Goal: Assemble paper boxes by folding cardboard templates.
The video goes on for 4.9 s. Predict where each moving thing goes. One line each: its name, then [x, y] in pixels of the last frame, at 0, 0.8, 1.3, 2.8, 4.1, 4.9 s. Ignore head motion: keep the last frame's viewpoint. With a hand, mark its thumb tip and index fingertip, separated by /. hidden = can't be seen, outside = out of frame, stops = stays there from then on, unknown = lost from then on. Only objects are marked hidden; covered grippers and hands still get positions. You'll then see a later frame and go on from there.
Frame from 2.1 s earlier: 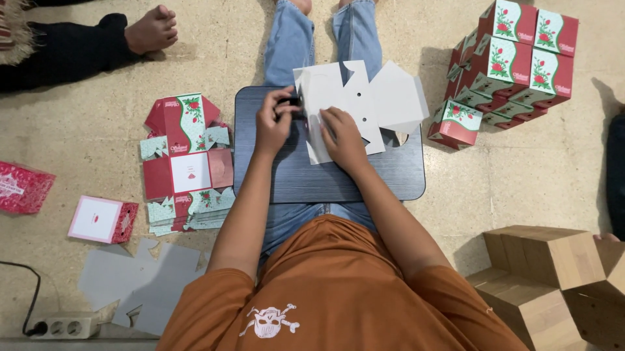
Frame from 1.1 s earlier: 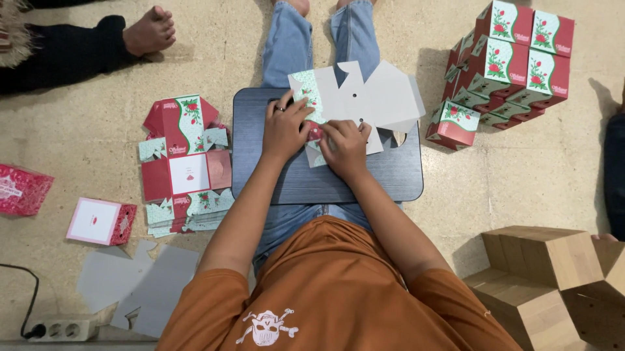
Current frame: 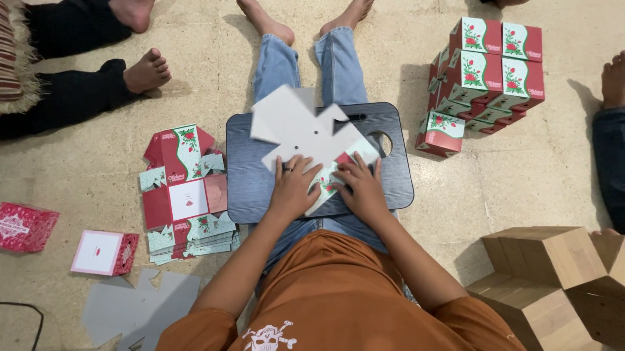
red and mint floral cardboard box template: [312, 144] [305, 133] stops
left hand: [316, 186]/[321, 168] [325, 162]/[317, 140] stops
right hand: [333, 186]/[333, 176] [329, 167]/[334, 158] [325, 176]/[329, 164] [334, 171]/[335, 170] [330, 178]/[331, 177] [331, 173]/[332, 171]

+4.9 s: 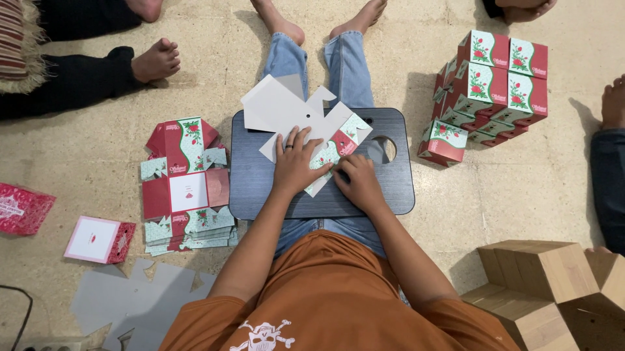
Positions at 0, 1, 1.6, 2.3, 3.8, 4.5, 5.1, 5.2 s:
right hand: [335, 173]/[335, 171] [345, 164]/[346, 161] [357, 152]/[360, 151] [349, 156]/[352, 155] [353, 154]/[356, 153] [352, 155]/[355, 155] [354, 154]/[357, 154] [347, 161]/[349, 159]

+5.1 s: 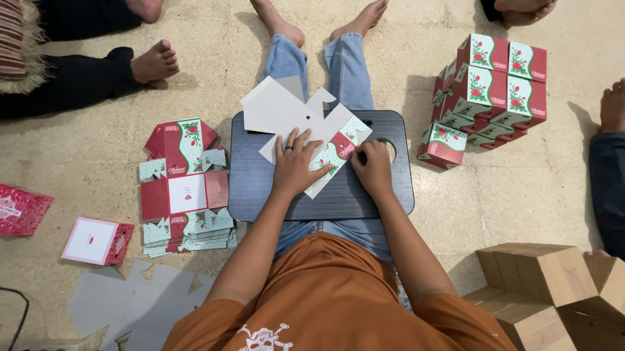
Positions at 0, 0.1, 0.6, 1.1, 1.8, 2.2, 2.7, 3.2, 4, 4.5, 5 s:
red and mint floral cardboard box template: [310, 131] [309, 131] [310, 132] [310, 131] [309, 131] [309, 132] [309, 132] [310, 133] [315, 123] [317, 115] [310, 118]
left hand: [332, 165]/[321, 143] [332, 166]/[321, 142] [332, 166]/[322, 143] [331, 165]/[321, 142] [328, 162]/[322, 144] [329, 162]/[321, 144] [329, 162]/[321, 144] [322, 156]/[319, 148] [278, 144]/[272, 138] [300, 151]/[293, 128] [305, 152]/[304, 148]
right hand: [355, 154]/[357, 154] [347, 161]/[349, 159] [347, 158]/[350, 157] [337, 174]/[340, 171] [340, 168]/[343, 166] [332, 179]/[338, 173] [331, 168]/[338, 151] [324, 168]/[320, 144] [345, 155]/[354, 149] [367, 151]/[358, 144] [358, 158]/[351, 152]

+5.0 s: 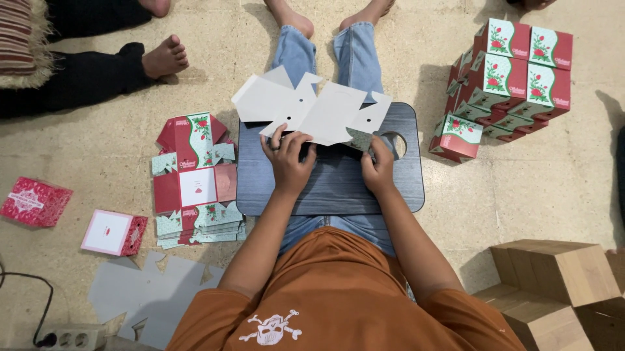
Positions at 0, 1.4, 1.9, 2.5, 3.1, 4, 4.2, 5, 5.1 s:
red and mint floral cardboard box template: [317, 110] [314, 112] [315, 111] [306, 112] [304, 115] [305, 112] [315, 112] [320, 112] [320, 112]
left hand: [312, 145]/[311, 141] [325, 137]/[328, 132] [325, 137]/[313, 121] [318, 135]/[299, 113] [320, 143]/[304, 116] [317, 143]/[306, 116] [322, 140]/[316, 119] [324, 136]/[319, 137] [325, 137]/[321, 138]
right hand: [368, 151]/[360, 145] [355, 145]/[355, 137] [356, 144]/[354, 125] [350, 138]/[342, 122] [343, 143]/[335, 129] [331, 152]/[323, 132] [329, 154]/[326, 130] [333, 147]/[339, 128] [335, 145]/[337, 132]

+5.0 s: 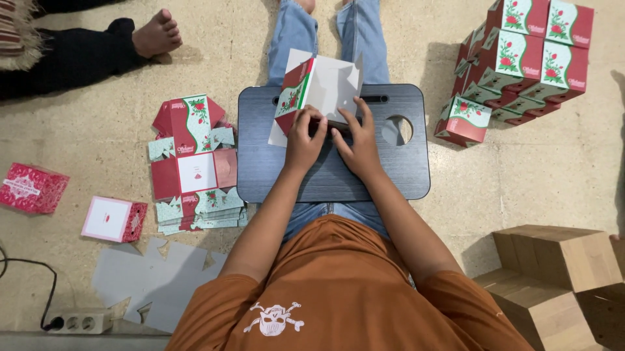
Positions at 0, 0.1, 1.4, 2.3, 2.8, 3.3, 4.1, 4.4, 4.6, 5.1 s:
red and mint floral cardboard box template: [320, 92] [321, 91] [310, 100] [305, 103] [310, 100] [314, 93] [327, 98] [331, 96] [329, 98] [322, 95]
left hand: [324, 117]/[320, 118] [326, 119]/[321, 120] [312, 151]/[305, 132] [287, 140]/[288, 131] [304, 129]/[317, 116] [323, 137]/[335, 117] [317, 136]/[326, 140] [305, 131]/[311, 134] [292, 118]/[304, 111] [357, 147]/[354, 136]
right hand: [334, 129]/[340, 108] [336, 127]/[338, 113] [346, 125]/[348, 126] [343, 128]/[345, 128] [343, 127]/[343, 128] [341, 129]/[342, 126] [379, 114]/[406, 97] [391, 115]/[408, 95] [384, 116]/[378, 104] [377, 117]/[370, 104]

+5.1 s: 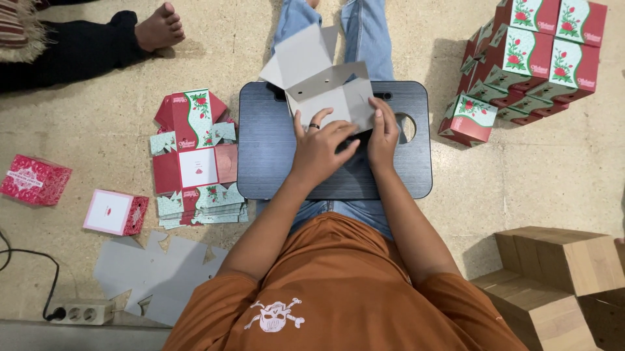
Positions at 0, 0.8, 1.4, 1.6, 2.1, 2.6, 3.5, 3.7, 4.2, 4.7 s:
red and mint floral cardboard box template: [323, 88] [327, 102] [337, 105] [338, 104] [337, 103] [331, 107] [322, 101] [329, 99] [343, 98] [344, 84]
left hand: [357, 141]/[355, 130] [336, 159]/[349, 158] [352, 160]/[352, 159] [351, 148]/[347, 147] [332, 135]/[323, 134] [333, 149]/[316, 148] [307, 134]/[301, 135] [314, 125]/[308, 128] [336, 119]/[330, 112] [345, 122]/[332, 94]
right hand: [379, 111]/[372, 98] [374, 112]/[370, 100] [389, 108]/[376, 94] [372, 123]/[376, 93] [357, 121]/[377, 97] [339, 132]/[337, 124] [334, 144]/[329, 123] [348, 136]/[348, 125] [358, 117]/[353, 113] [353, 114]/[369, 94]

